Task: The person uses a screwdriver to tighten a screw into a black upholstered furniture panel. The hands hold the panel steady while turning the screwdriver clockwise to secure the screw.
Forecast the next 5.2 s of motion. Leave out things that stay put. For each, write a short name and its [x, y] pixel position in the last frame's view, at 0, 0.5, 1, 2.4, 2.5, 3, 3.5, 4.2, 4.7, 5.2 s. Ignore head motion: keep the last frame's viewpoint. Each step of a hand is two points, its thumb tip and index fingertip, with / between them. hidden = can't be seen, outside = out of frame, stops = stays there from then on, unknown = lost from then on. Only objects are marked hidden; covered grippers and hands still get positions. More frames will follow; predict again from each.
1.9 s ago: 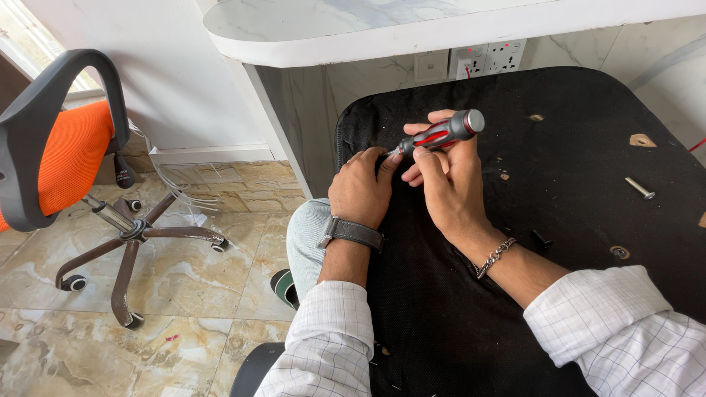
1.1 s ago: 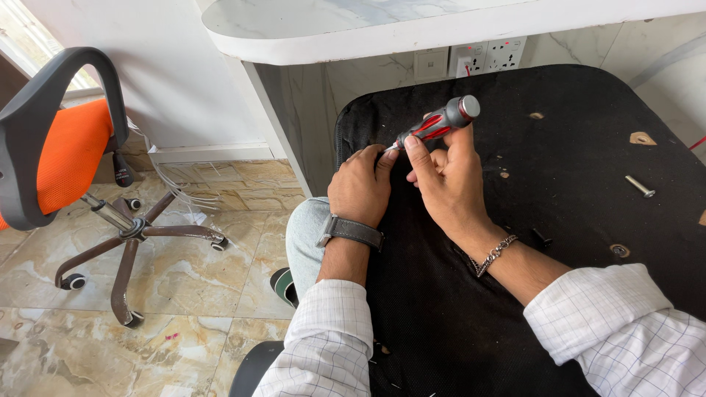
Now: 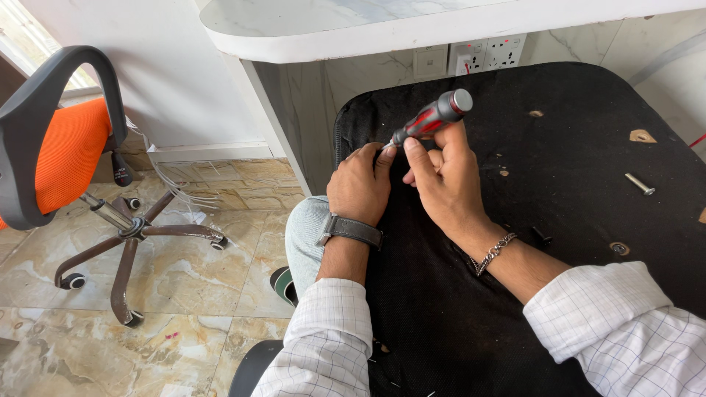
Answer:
right hand: [410, 141]/[419, 128] [406, 143]/[425, 132] [405, 142]/[422, 132] [417, 142]/[434, 112] [409, 135]/[432, 115] [409, 138]/[427, 118] [414, 139]/[430, 117] [414, 140]/[429, 119] [408, 142]/[425, 125] [410, 144]/[422, 135]

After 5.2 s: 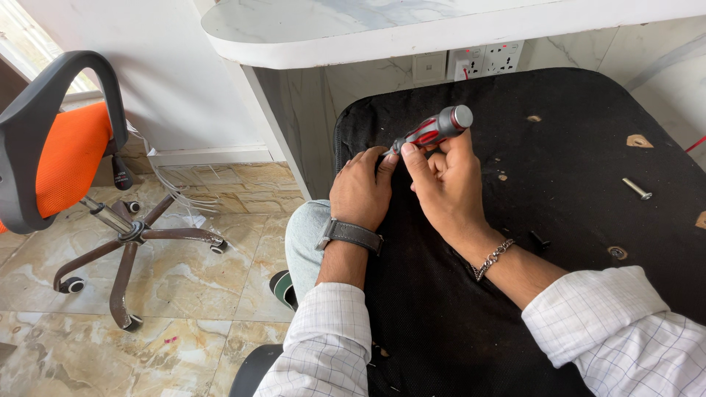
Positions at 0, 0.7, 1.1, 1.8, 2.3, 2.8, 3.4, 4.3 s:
red and grey screwdriver: [431, 131] [429, 129] [432, 127] [441, 133] [440, 145] [436, 139] [435, 139] [431, 146]
right hand: [410, 151]/[422, 141] [419, 150]/[436, 109] [420, 148]/[438, 116] [418, 152]/[444, 114] [409, 156]/[420, 136] [417, 151]/[423, 126] [403, 149]/[404, 136] [407, 154]/[419, 139]

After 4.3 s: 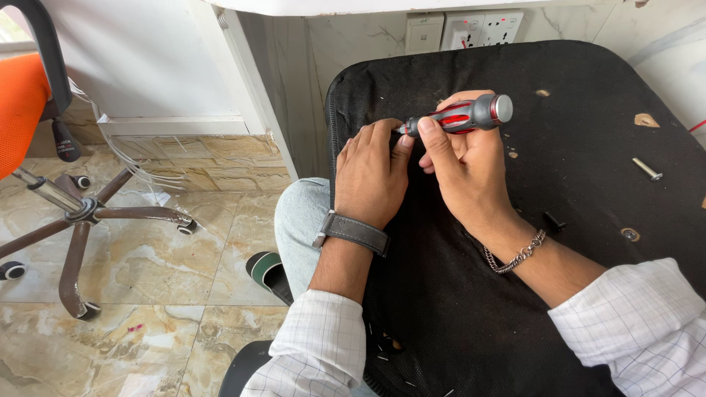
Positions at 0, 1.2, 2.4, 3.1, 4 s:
right hand: [426, 127]/[441, 109] [432, 130]/[440, 109] [429, 124]/[436, 122] [435, 133]/[439, 109] [434, 128]/[435, 128]

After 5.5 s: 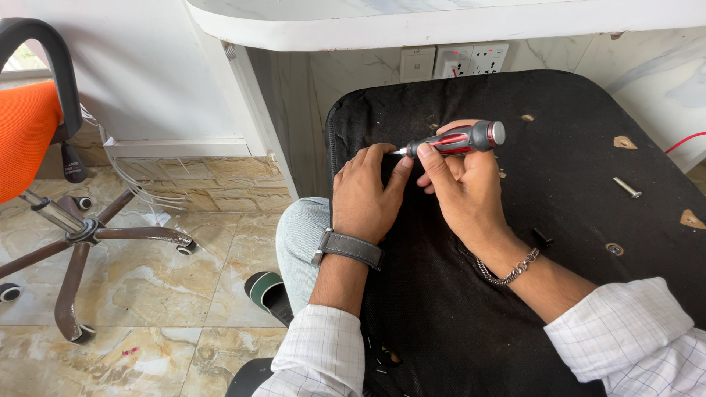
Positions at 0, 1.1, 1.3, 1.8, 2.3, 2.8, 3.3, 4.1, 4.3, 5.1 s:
left hand: [408, 158]/[393, 152] [406, 156]/[392, 152] [406, 156]/[392, 152] [404, 155]/[392, 149] [392, 154]/[392, 150] stops

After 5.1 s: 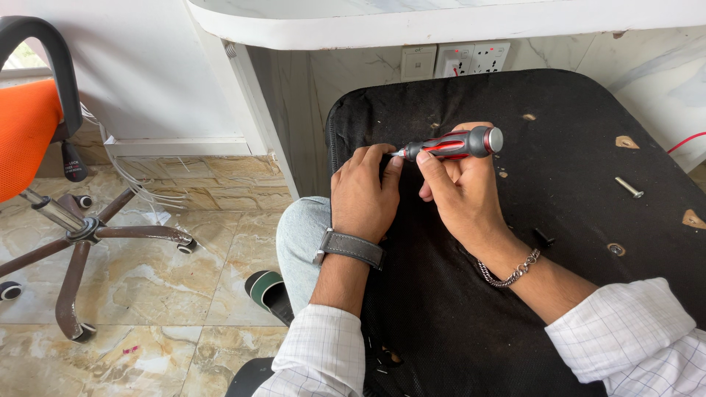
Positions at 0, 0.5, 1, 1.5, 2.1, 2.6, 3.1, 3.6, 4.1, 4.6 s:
red and grey screwdriver: [449, 146] [452, 147] [447, 160] [450, 131] [457, 133] [453, 135] [452, 136] [449, 138] [448, 145] [449, 137]
left hand: [397, 157]/[391, 152] [401, 158]/[393, 155] [401, 161]/[392, 156] [389, 158]/[383, 151] [378, 167]/[369, 152] [383, 163]/[377, 146] [385, 157]/[374, 150] [381, 159]/[373, 151] [399, 157]/[395, 141] [396, 153]/[388, 145]
right hand: [423, 156]/[439, 143] [423, 152]/[441, 140] [408, 154]/[432, 164] [429, 147]/[443, 126] [438, 144]/[450, 128] [433, 145]/[446, 126] [431, 147]/[444, 128] [430, 150]/[441, 125] [420, 156]/[442, 138] [427, 149]/[439, 138]

